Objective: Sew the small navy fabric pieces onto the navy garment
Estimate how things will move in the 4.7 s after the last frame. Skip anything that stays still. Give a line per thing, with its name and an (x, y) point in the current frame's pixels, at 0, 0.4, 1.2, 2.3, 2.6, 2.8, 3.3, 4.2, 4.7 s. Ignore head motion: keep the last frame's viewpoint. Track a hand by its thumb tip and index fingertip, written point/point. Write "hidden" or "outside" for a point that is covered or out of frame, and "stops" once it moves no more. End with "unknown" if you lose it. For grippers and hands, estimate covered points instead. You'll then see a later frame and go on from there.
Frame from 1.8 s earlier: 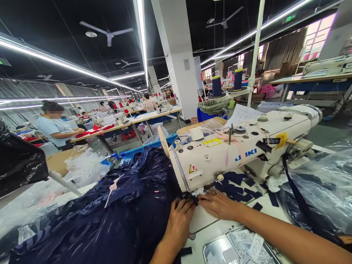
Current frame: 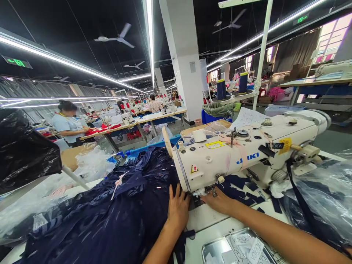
navy garment bundle: (118, 214) (115, 214) (104, 232) (121, 222) (126, 202) (123, 204) (117, 219) (115, 224) (112, 223)
small navy fabric piece: hidden hidden hidden hidden hidden hidden (210, 192) (198, 200) (198, 200)
left hand: (185, 204)/(191, 195) (185, 201)/(191, 197) (138, 231)/(151, 213) (182, 249)/(190, 247) (178, 231)/(188, 231) (188, 242)/(194, 250) (197, 215)/(204, 217) (198, 233)/(206, 224) (195, 231)/(205, 224)
right hand: (202, 197)/(202, 199) (202, 198)/(201, 198) (203, 199)/(200, 198) (169, 200)/(168, 197) (195, 209)/(192, 202) (218, 190)/(220, 194) (211, 202)/(210, 206) (204, 202)/(203, 205) (205, 201)/(202, 202)

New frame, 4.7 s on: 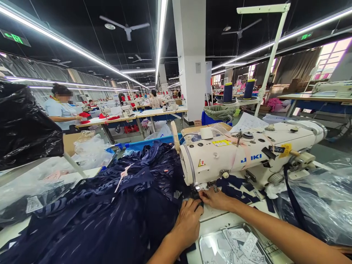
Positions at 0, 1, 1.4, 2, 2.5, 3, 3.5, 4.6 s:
navy garment bundle: (113, 209) (117, 206) (113, 208) (115, 205) (119, 200) (117, 201) (121, 196) (115, 199)
left hand: (193, 223)/(203, 217) (197, 217)/(203, 208) (196, 213)/(203, 205) (192, 212)/(203, 203) (187, 207)/(198, 201) (186, 213)/(198, 202) (186, 208)/(197, 201) (184, 198)/(187, 197)

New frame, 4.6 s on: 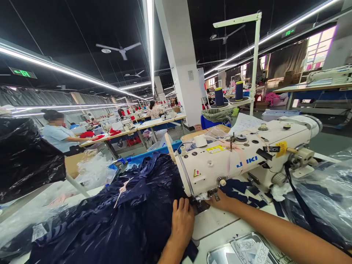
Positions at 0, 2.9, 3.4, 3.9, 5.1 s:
navy garment bundle: (118, 219) (133, 202) (132, 202) (128, 206) (120, 227)
left hand: (188, 210)/(192, 209) (188, 202)/(195, 203) (187, 202)/(195, 201) (188, 203)/(196, 202) (177, 229)/(182, 237)

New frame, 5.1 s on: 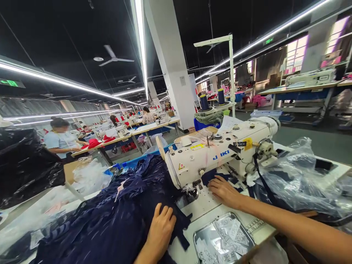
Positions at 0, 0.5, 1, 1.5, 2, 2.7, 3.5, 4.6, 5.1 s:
navy garment bundle: (118, 219) (124, 209) (122, 215) (119, 220) (117, 226) (117, 224) (119, 219) stops
small navy fabric piece: hidden hidden (205, 193) (194, 195) (190, 198) stops
left hand: (168, 217)/(172, 223) (192, 205)/(190, 213) (185, 218)/(195, 214) (187, 219)/(197, 211) (191, 220)/(197, 214) (190, 222)/(196, 216) (190, 212)/(195, 210) (186, 209)/(194, 204) (184, 210)/(193, 204)
right hand: (212, 190)/(209, 193) (216, 193)/(217, 197) (209, 197)/(209, 200) (199, 196)/(198, 197) (196, 200)/(196, 204) (196, 203)/(195, 207) (197, 196)/(189, 199) (196, 197)/(193, 198) (195, 200)/(192, 200)

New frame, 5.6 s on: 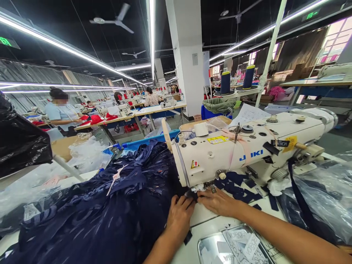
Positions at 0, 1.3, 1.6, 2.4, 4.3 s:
navy garment bundle: (110, 208) (114, 195) (115, 196) (114, 199) (125, 180)
left hand: (189, 210)/(197, 204) (180, 201)/(193, 196) (182, 197)/(188, 195) (183, 197)/(187, 190) (181, 179)/(189, 176)
right hand: (204, 200)/(199, 203) (199, 197)/(194, 193) (194, 185)/(192, 185) (200, 193)/(198, 192) (240, 186)/(235, 185)

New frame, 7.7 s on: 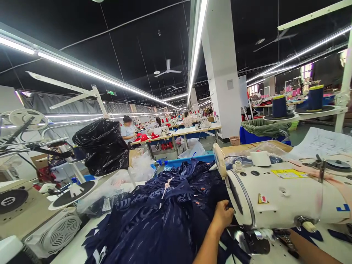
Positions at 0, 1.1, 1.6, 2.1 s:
navy garment bundle: (165, 216) (165, 219) (165, 218) (163, 227)
left hand: (236, 209)/(237, 212) (237, 212)/(237, 216) (234, 209)/(234, 215) (232, 232)/(233, 241)

